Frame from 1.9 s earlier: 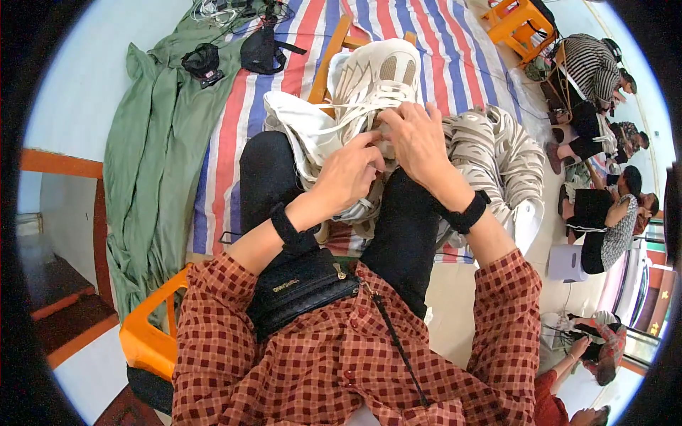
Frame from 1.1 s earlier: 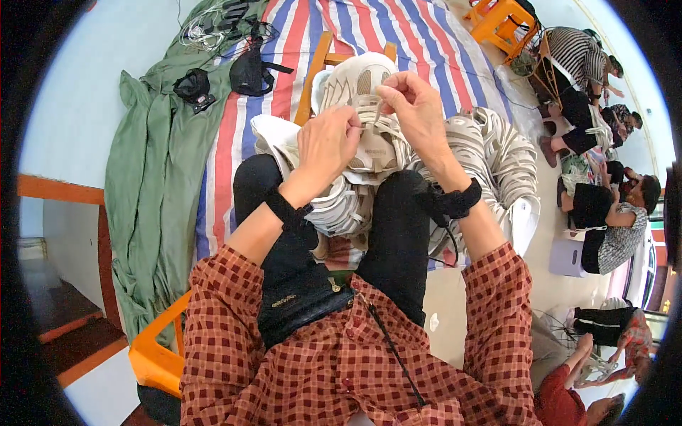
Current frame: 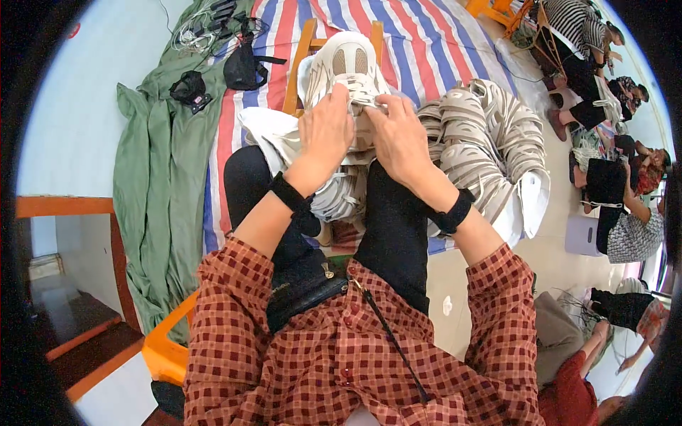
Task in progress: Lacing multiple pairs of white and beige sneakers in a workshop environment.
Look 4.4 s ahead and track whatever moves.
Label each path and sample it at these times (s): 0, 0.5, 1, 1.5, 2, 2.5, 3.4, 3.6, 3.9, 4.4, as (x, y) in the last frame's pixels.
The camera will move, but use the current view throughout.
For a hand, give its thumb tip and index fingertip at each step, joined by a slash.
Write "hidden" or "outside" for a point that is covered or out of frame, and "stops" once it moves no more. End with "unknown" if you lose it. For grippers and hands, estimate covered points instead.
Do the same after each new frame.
white and beige sneaker upper: (347, 91) (348, 90) (345, 97) (358, 90) (361, 95) (349, 94) stops
white shoelace: (356, 93) (358, 91) (349, 96) (354, 91) (368, 96) (353, 97) (367, 105) (363, 105) (364, 104) (356, 96)
left hand: (348, 113)/(345, 102) (345, 110)/(344, 95) (326, 106)/(323, 97) (324, 108)/(324, 94) (337, 115)/(348, 104) (315, 145)/(317, 144) (342, 101)/(340, 95) (324, 83)/(324, 76) (333, 110)/(329, 98) (349, 127)/(344, 119)
right hand: (380, 129)/(373, 113) (382, 118)/(373, 105) (389, 115)/(382, 105) (349, 124)/(355, 117) (413, 124)/(416, 106) (389, 115)/(392, 112) (447, 138)/(443, 135) (562, 182)/(562, 170) (576, 238)/(578, 230) (378, 111)/(379, 99)

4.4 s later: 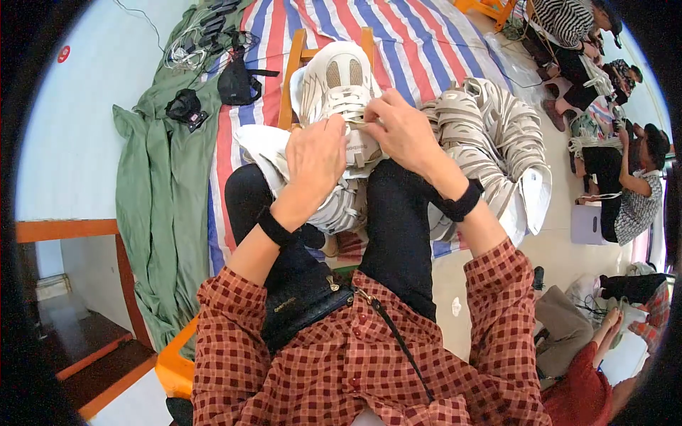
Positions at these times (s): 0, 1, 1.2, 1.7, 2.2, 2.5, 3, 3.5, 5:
white shoelace: (346, 106) (335, 116) (342, 113) (336, 106) (351, 105) (346, 114) (344, 110) (341, 110) (353, 112)
left hand: (342, 138)/(336, 131) (172, 250)/(168, 248) (211, 222)/(204, 216) (302, 157)/(307, 130) (358, 140)/(351, 140) (334, 133)/(328, 123) (334, 123)/(338, 110) (326, 137)/(325, 128) (347, 126)/(339, 124)
right hand: (370, 121)/(370, 108) (367, 124)/(374, 118) (373, 133)/(376, 123) (345, 139)/(347, 130) (386, 120)/(378, 115) (386, 130)/(380, 127) (358, 115)/(351, 111) (364, 123)/(359, 119) (401, 114)/(401, 123)

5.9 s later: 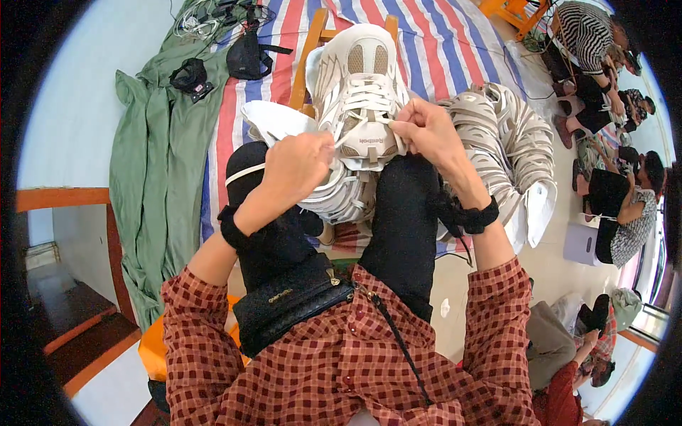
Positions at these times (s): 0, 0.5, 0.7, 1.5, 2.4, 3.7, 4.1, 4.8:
white shoelace: (367, 106) (367, 102) (369, 99) (370, 96) (368, 91) (368, 96) (365, 96) (368, 103)
left hand: (328, 148)/(319, 157) (353, 137)/(335, 144) (360, 114)/(352, 115) (365, 115)/(354, 120) (357, 129)/(356, 121) (355, 127)/(356, 121) (338, 107)/(338, 111) (327, 115)/(321, 124)
right hand: (395, 127)/(401, 127) (394, 124)/(405, 117) (391, 128)/(399, 109) (387, 122)/(388, 124) (392, 127)/(387, 112) (389, 113)/(388, 106) (370, 106)/(385, 110) (399, 127)/(401, 121)

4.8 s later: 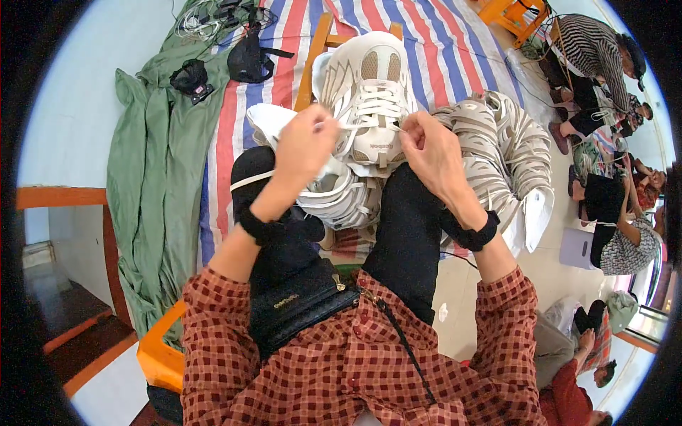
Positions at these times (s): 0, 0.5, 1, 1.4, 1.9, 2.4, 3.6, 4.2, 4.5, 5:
white and beige sneaker upper: (371, 101) (373, 101) (373, 101) (373, 101) (373, 101) (376, 101) (385, 100) (369, 92) (373, 93) (376, 102)
white shoelace: (376, 111) (379, 112) (375, 114) (371, 112) (378, 111) (380, 110) (388, 104) (362, 97) (366, 100) (381, 113)
left hand: (336, 121)/(329, 130) (317, 144)/(321, 134) (125, 177)/(127, 166) (133, 179)/(138, 171) (321, 126)/(320, 123) (346, 122)/(346, 117) (335, 126)/(340, 111) (337, 132)/(343, 124) (352, 149)/(353, 141) (342, 139)/(335, 129)
right hand: (406, 136)/(408, 129) (452, 136)/(442, 126) (582, 187)/(581, 177) (463, 140)/(457, 140) (428, 132)/(421, 134) (423, 125)/(419, 124) (407, 147)/(402, 129) (371, 137)/(378, 126) (367, 134)/(373, 117) (364, 221)/(364, 214)

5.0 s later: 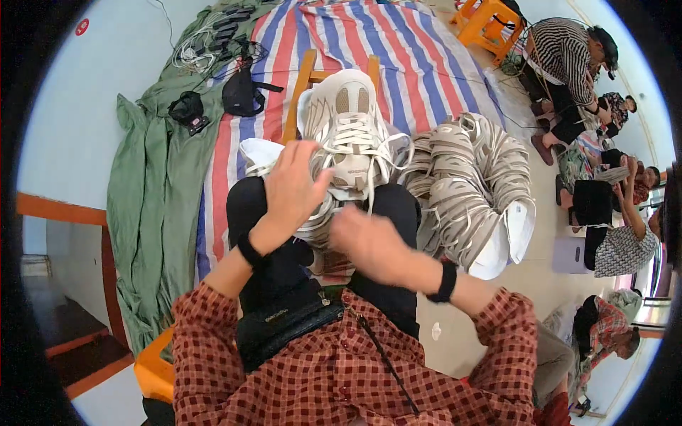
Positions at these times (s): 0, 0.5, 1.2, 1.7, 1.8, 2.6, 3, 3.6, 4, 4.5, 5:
white shoelace: (356, 143) (353, 136) (355, 150) (358, 146) (355, 138) (357, 149) (352, 151) (343, 146) (354, 145) stops
left hand: (322, 168)/(316, 159) (316, 151)/(316, 143) (310, 157)/(313, 149) (348, 159)/(348, 154) (363, 166)/(361, 159) (333, 267)/(325, 267) (216, 290)/(220, 281) (327, 162)/(324, 149) (335, 154)/(331, 155) (334, 169)/(332, 158) (351, 198)/(349, 192)
right hand: (345, 241)/(345, 235) (335, 174)/(339, 168) (536, 236)/(531, 246) (467, 234)/(463, 232) (439, 207)/(437, 202) (398, 150)/(403, 147) (389, 157)/(392, 155) (354, 146)/(352, 131) (377, 179)/(383, 170) (384, 189)/(381, 180) (420, 172)/(421, 165)

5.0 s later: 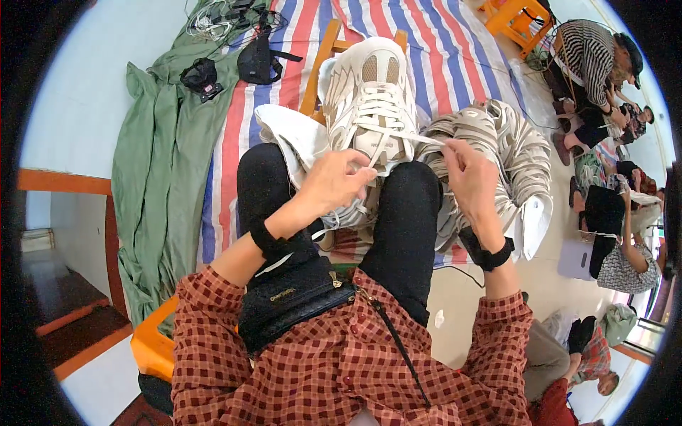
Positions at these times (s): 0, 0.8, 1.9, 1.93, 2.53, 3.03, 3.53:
white shoelace: (379, 121) (376, 124) (376, 116) (377, 116) (376, 115) (376, 113) (369, 110)
left hand: (370, 173)/(368, 167) (277, 169)/(276, 178) (150, 109)/(154, 98) (164, 110)/(169, 100) (332, 131)/(333, 132) (346, 133)/(344, 125) (330, 137)/(335, 124)
right hand: (445, 152)/(446, 145) (459, 187)/(451, 182) (433, 138)/(426, 138) (431, 138)/(425, 139) (415, 132)/(418, 132) (402, 139)/(409, 133) (399, 146)/(398, 131)

